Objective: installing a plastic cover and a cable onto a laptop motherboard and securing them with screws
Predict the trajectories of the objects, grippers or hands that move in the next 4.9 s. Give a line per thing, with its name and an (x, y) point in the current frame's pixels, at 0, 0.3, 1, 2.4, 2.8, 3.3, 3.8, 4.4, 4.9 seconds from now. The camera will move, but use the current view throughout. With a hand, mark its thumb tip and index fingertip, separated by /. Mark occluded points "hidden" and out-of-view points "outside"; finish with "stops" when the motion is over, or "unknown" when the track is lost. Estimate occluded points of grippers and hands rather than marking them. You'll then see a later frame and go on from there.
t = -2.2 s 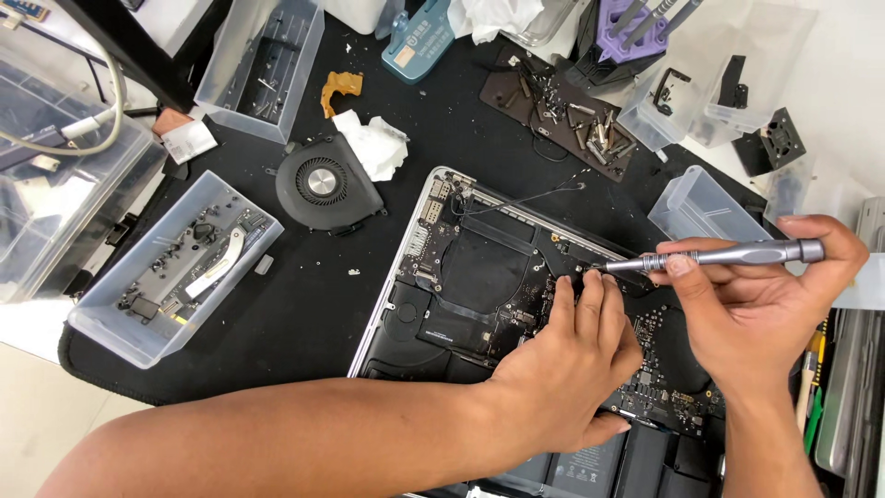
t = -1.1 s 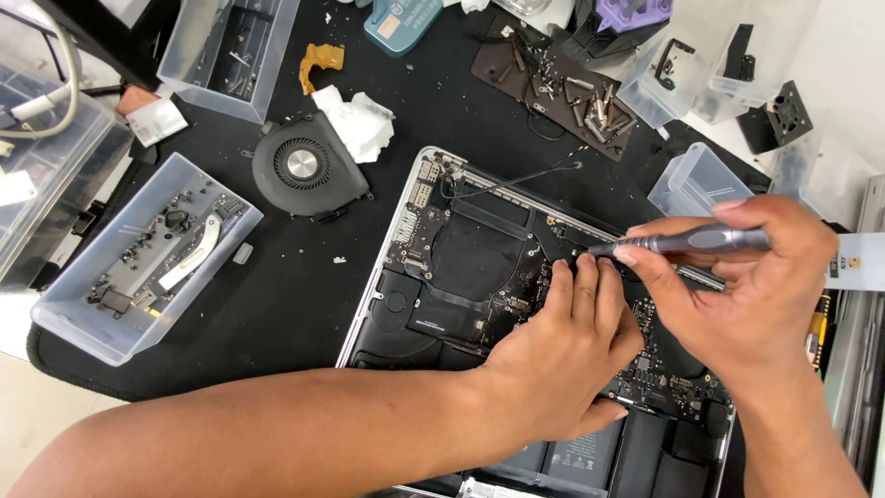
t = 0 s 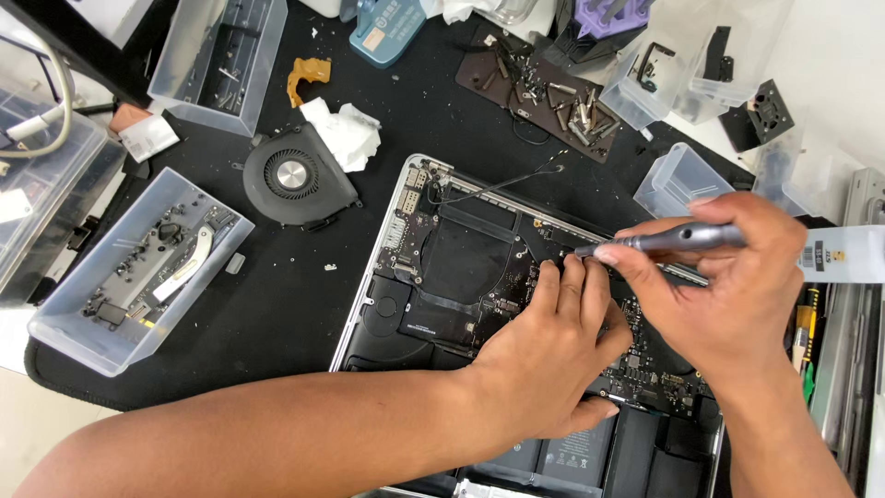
silver precision screwdriver: (666, 241) (662, 237) (643, 233) (656, 247) (745, 273) (749, 276) (723, 277) (736, 277) (714, 280)
left hand: (610, 408)/(611, 306) (611, 408)/(610, 307) (610, 408)/(610, 307) (620, 413)/(621, 305) (618, 405)/(613, 310) (593, 305)/(619, 276) (543, 267)/(585, 255) (545, 269)/(577, 257) (545, 270)/(576, 260)
right hand: (609, 255)/(701, 208) (602, 253)/(697, 201) (603, 250)/(660, 198) (626, 254)/(668, 210) (702, 277)/(793, 242) (707, 279)/(795, 251) (698, 286)/(745, 250) (705, 284)/(767, 254) (689, 288)/(735, 248)

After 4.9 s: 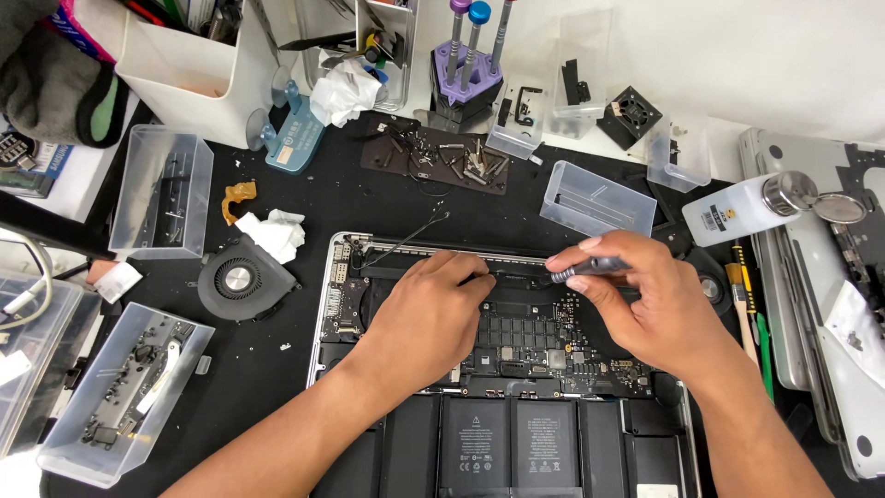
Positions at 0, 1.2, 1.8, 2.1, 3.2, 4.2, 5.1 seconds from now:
silver precision screwdriver: (588, 268) (515, 130) (427, 109) (440, 105) (543, 159) (525, 178) (541, 192)
left hand: (466, 297)/(491, 281) (345, 162)/(338, 143) (358, 156)/(348, 136) (352, 154)/(347, 131) (447, 204)/(432, 202) (440, 205)/(429, 206) (439, 215)/(412, 165)
right hand: (578, 280)/(586, 239) (488, 146)/(525, 93) (408, 127)/(429, 86) (419, 124)/(445, 82) (514, 172)/(584, 132) (501, 191)/(564, 157) (520, 201)/(578, 167)

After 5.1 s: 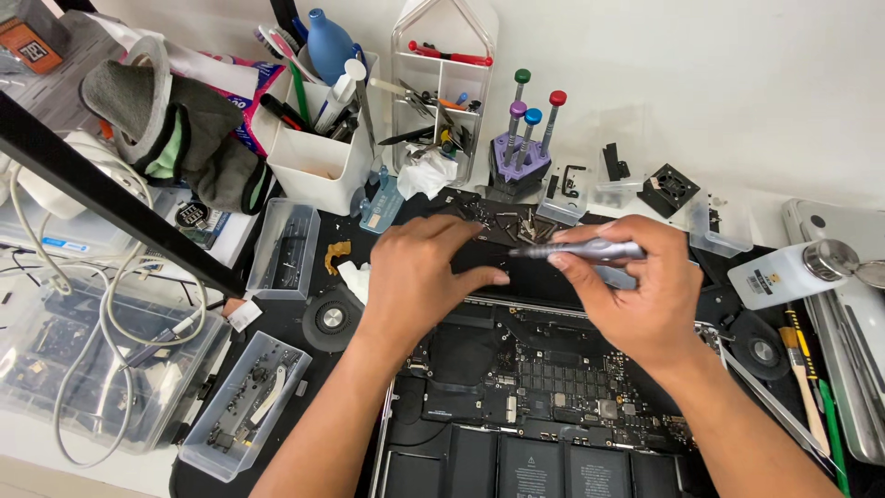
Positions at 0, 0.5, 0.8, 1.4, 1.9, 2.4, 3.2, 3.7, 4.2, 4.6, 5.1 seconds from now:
silver precision screwdriver: (581, 250) (722, 302) (755, 319) (777, 341) (686, 341) (664, 341) (653, 343) (630, 353) (629, 349) (629, 339) (630, 339)
left hand: (497, 268)/(476, 228) (433, 221)/(417, 217) (426, 212)/(422, 214) (586, 357)/(588, 349) (563, 352)/(569, 360) (555, 356)/(561, 365) (552, 355)/(559, 364) stops
right hand: (564, 257)/(610, 231) (703, 309)/(776, 290) (734, 323)/(815, 311) (749, 339)/(830, 334) (671, 349)/(728, 323) (647, 348)/(696, 315) (634, 352)/(675, 315) (617, 363)/(647, 332) (609, 362)/(641, 329) (606, 356)/(645, 309) (600, 356)/(645, 307)

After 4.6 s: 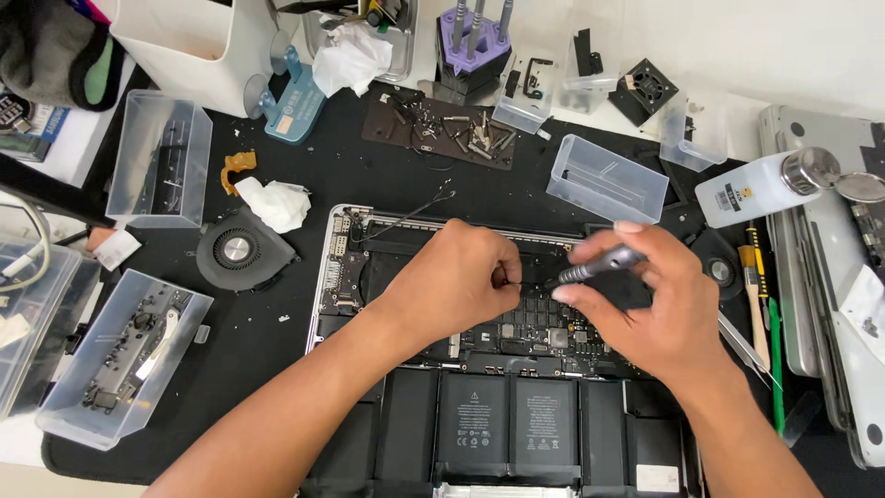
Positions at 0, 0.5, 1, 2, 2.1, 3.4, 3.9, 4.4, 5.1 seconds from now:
silver precision screwdriver: (597, 267) (599, 268) (593, 263) (600, 266) (605, 265) (593, 272) (591, 276) (654, 271) (415, 64)
left hand: (501, 289)/(509, 296) (502, 290)/(509, 296) (502, 290)/(509, 295) (500, 291)/(508, 299) (501, 292)/(508, 298) (501, 292)/(505, 274) (499, 285)/(490, 292) (498, 282)/(487, 290) (324, 101)/(330, 106)
right hand: (568, 287)/(621, 232) (562, 287)/(622, 230) (570, 281)/(610, 228) (569, 283)/(608, 238) (563, 284)/(616, 237) (578, 282)/(605, 244) (574, 288)/(607, 253) (617, 284)/(699, 243) (399, 86)/(424, 16)

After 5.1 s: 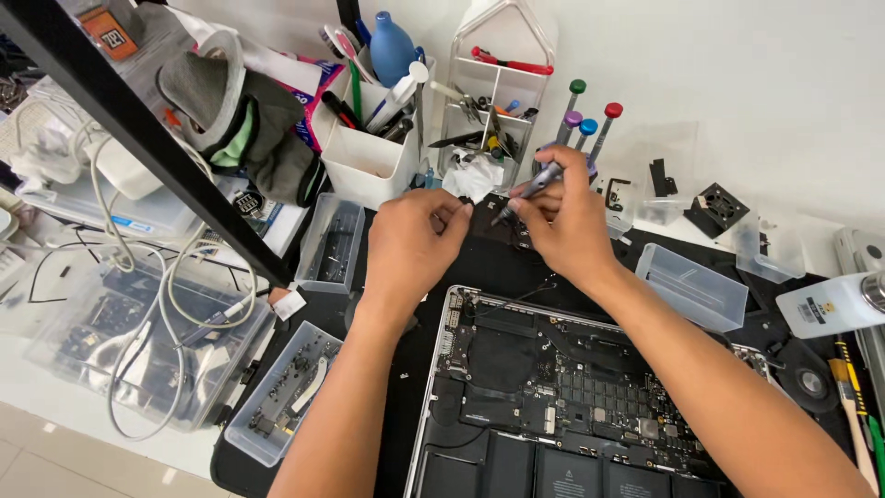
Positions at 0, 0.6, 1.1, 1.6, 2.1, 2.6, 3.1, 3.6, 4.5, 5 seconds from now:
silver precision screwdriver: (531, 190) (540, 193) (527, 196) (559, 200) (772, 270) (752, 308) (716, 326) (837, 301) (718, 327) (690, 336)
tiny black screw: hidden hidden hidden hidden (614, 282) (611, 301) (655, 297) (692, 294) (619, 339) (603, 351)
left hand: (467, 213)/(468, 215) (471, 246)/(475, 224) (450, 245)/(456, 233) (486, 249)/(488, 235) (582, 289)/(553, 280) (618, 314)/(591, 304) (608, 317)/(584, 308) (665, 420)/(626, 378) outside/(618, 394) outside/(615, 389)
right hand: (516, 203)/(542, 160) (523, 204)/(560, 157) (514, 207)/(545, 163) (546, 206)/(593, 160) (743, 270)/(864, 251) (716, 315)/(838, 305) (673, 334)/(769, 313) (802, 296)/(807, 292) (692, 340)/(768, 304) (665, 351)/(728, 314)

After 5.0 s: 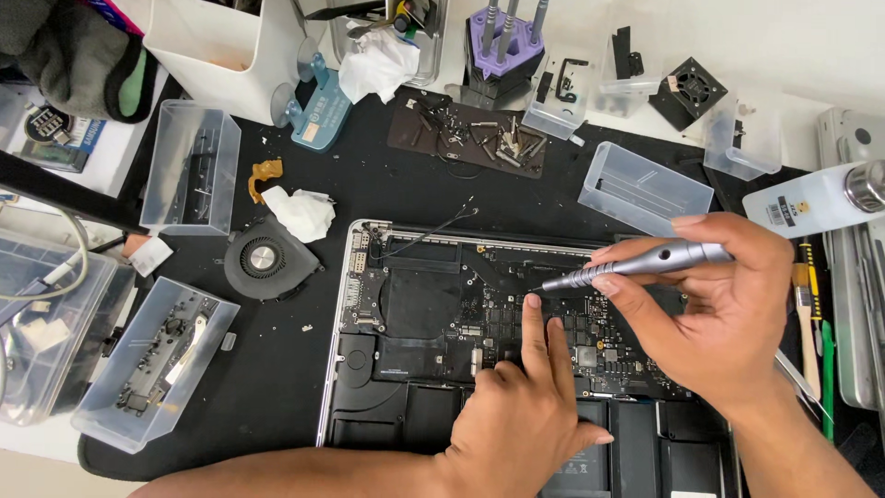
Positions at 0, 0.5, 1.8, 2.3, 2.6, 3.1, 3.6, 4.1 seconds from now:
silver precision screwdriver: (636, 266) (597, 287) (554, 289) (539, 295) (549, 288) (559, 288) (545, 295) (550, 288)
right hand: (606, 284)/(686, 237) (573, 303)/(614, 262) (531, 298)/(551, 275) (531, 310)/(536, 274) (538, 311)/(555, 258) (524, 307)/(559, 275) (521, 308)/(544, 263) (531, 312)/(544, 259)

